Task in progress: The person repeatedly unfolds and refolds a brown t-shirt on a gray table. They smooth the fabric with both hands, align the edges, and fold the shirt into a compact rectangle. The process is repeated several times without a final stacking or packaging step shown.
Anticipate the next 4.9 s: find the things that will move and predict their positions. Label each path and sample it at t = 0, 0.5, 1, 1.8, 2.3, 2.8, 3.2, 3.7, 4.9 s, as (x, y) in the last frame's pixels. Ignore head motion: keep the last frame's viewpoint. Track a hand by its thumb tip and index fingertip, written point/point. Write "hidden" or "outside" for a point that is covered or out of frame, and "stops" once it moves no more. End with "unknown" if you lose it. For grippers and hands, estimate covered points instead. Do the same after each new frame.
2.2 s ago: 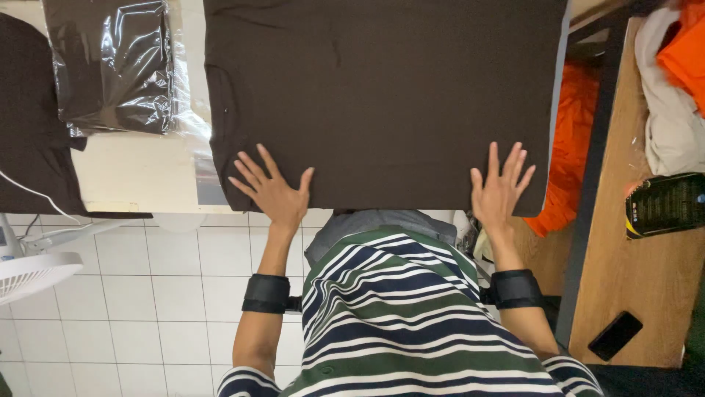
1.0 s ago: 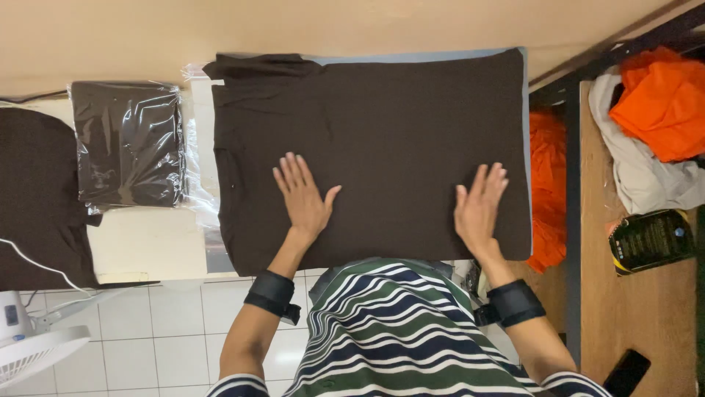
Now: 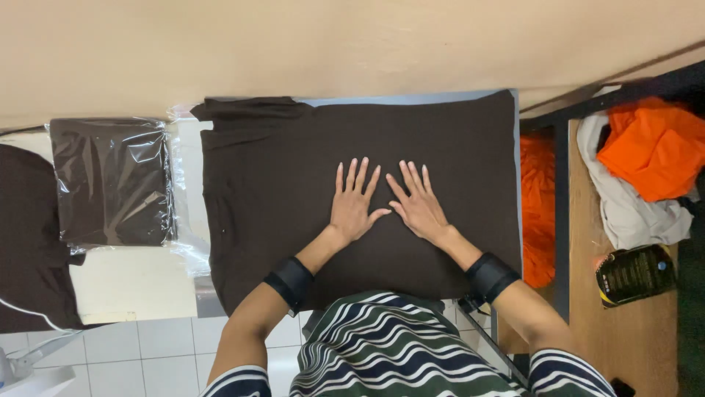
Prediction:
left hand: (388, 210)/(372, 165) (345, 150)/(309, 115) (351, 132)/(320, 97) (348, 202)/(319, 164) (288, 223)/(248, 202) (316, 274)/(282, 250) (313, 278)/(265, 260) (263, 271)/(213, 265) (256, 149)/(205, 136)
right hand: (394, 201)/(397, 169) (468, 132)/(490, 107) (475, 114)/(499, 89) (415, 185)/(435, 151) (474, 207)/(493, 184) (453, 268)/(465, 242) (443, 273)/(461, 248) (488, 268)/(508, 246) (476, 168)/(500, 145)

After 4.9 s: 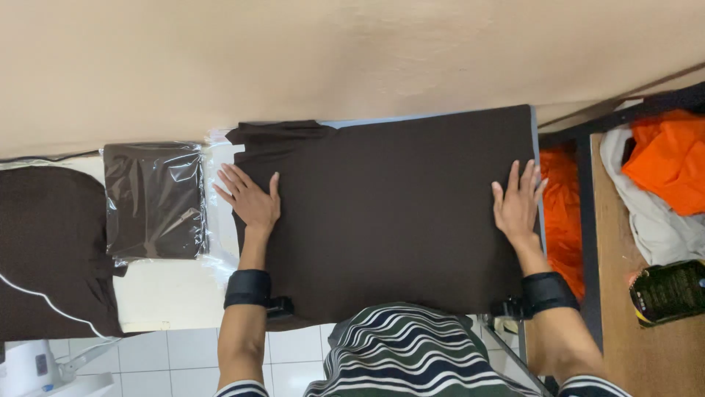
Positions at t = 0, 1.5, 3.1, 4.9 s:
dark brown t-shirt: (386, 215) (384, 222) (461, 299) outside
left hand: (280, 178)/(234, 167) (251, 291)/(234, 290) (388, 286)/(380, 269) outside
right hand: (491, 188)/(513, 165) (502, 283)/(516, 265) outside/(553, 389) unknown

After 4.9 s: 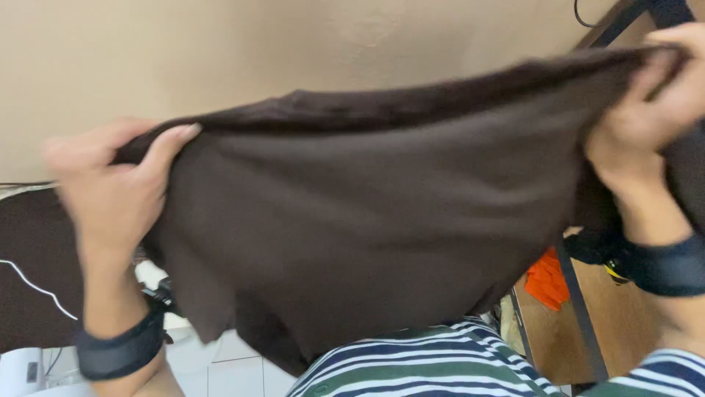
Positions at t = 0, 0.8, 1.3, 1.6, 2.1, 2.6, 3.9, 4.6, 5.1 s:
dark brown t-shirt: (380, 210) (361, 189) (366, 187) (366, 187) (366, 187) (366, 187) (366, 187) (362, 176) (353, 182)
left hand: (185, 132)/(168, 133) (297, 137)/(287, 126) (389, 129)/(369, 94) (388, 130)/(366, 98) (402, 135)/(385, 98) (416, 136)/(398, 95) (414, 151)/(394, 99) (262, 145)/(251, 141) (252, 145)/(248, 151)

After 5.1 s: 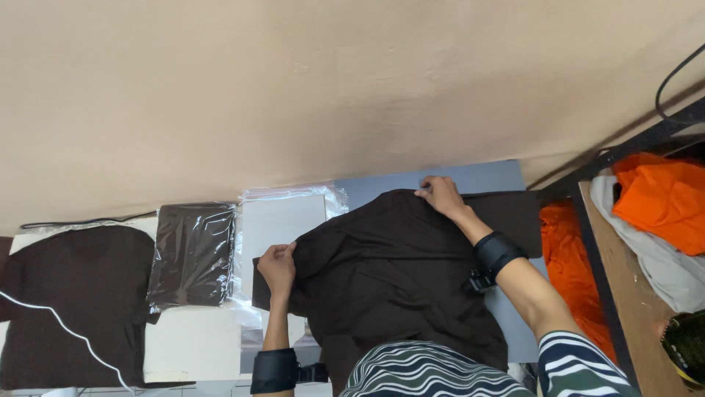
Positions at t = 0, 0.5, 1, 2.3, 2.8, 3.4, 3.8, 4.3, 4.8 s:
dark brown t-shirt: (391, 276) (394, 288) (420, 302) (437, 317) (491, 329) (457, 290) (445, 283) (439, 277) (451, 277)
left hand: (292, 243)/(287, 248) (306, 238)/(300, 238) (299, 225)/(296, 221) (317, 232)/(312, 232) (374, 310)/(368, 308) (391, 217)/(386, 212) (375, 227)/(373, 216) (364, 224)/(353, 221) (334, 231)/(326, 230)
right hand: (418, 191)/(424, 186) (475, 200)/(477, 195) (558, 219)/(568, 217) (688, 245)/(703, 252) (689, 295)/(683, 290) (549, 221)/(558, 219) (536, 219)/(543, 210) (409, 233)/(402, 210) (405, 237)/(401, 210)

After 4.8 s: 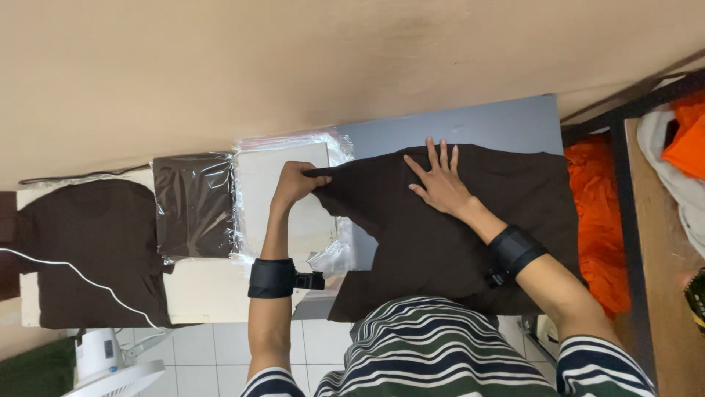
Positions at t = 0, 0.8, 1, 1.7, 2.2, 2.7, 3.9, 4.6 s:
dark brown t-shirt: (457, 232) (468, 237) (470, 241) (468, 240) (466, 240) (460, 238) (451, 234) (451, 234)
left hand: (331, 182)/(323, 180) (338, 176)/(327, 165) (401, 183)/(396, 160) (345, 201)/(313, 192) (325, 208)/(323, 218) (320, 190)/(313, 185) (347, 175)/(340, 151) (349, 179)/(313, 158)
right hand: (410, 187)/(406, 157) (409, 182)/(409, 152) (414, 176)/(417, 148) (417, 172)/(421, 143) (419, 169)/(424, 140) (418, 172)/(422, 142) (417, 168)/(422, 138) (420, 166)/(424, 136)

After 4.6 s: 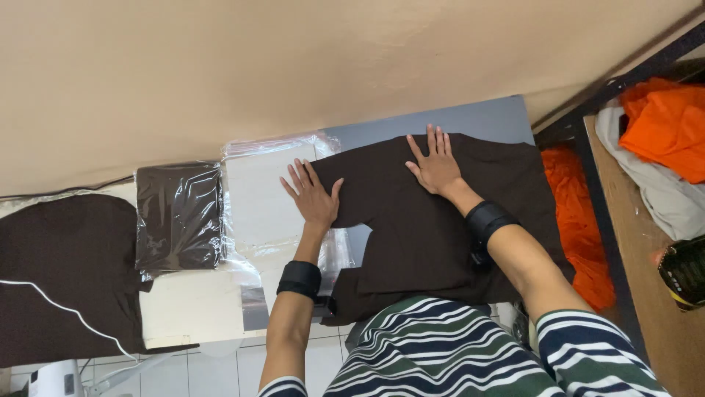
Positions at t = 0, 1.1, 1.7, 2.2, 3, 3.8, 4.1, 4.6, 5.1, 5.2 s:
dark brown t-shirt: (446, 221) (447, 243) (443, 248) (463, 286) (472, 297) (478, 225) (543, 231) (527, 323) (485, 353) (488, 367)
left hand: (342, 179)/(306, 160) (353, 238)/(344, 247) (367, 229)/(363, 239) (341, 236)/(350, 242) (283, 225)/(277, 225) (240, 193)/(241, 190) (408, 346)/(403, 338) (444, 336)/(427, 293) (473, 336)/(460, 282) (476, 330)/(473, 292)
right hand: (408, 164)/(410, 136) (527, 210)/(538, 201) (552, 262)/(530, 272) (649, 236)/(640, 232) (686, 154)/(651, 151) outside outside (586, 259)/(552, 234) (518, 292)/(498, 275) (510, 300)/(496, 280)

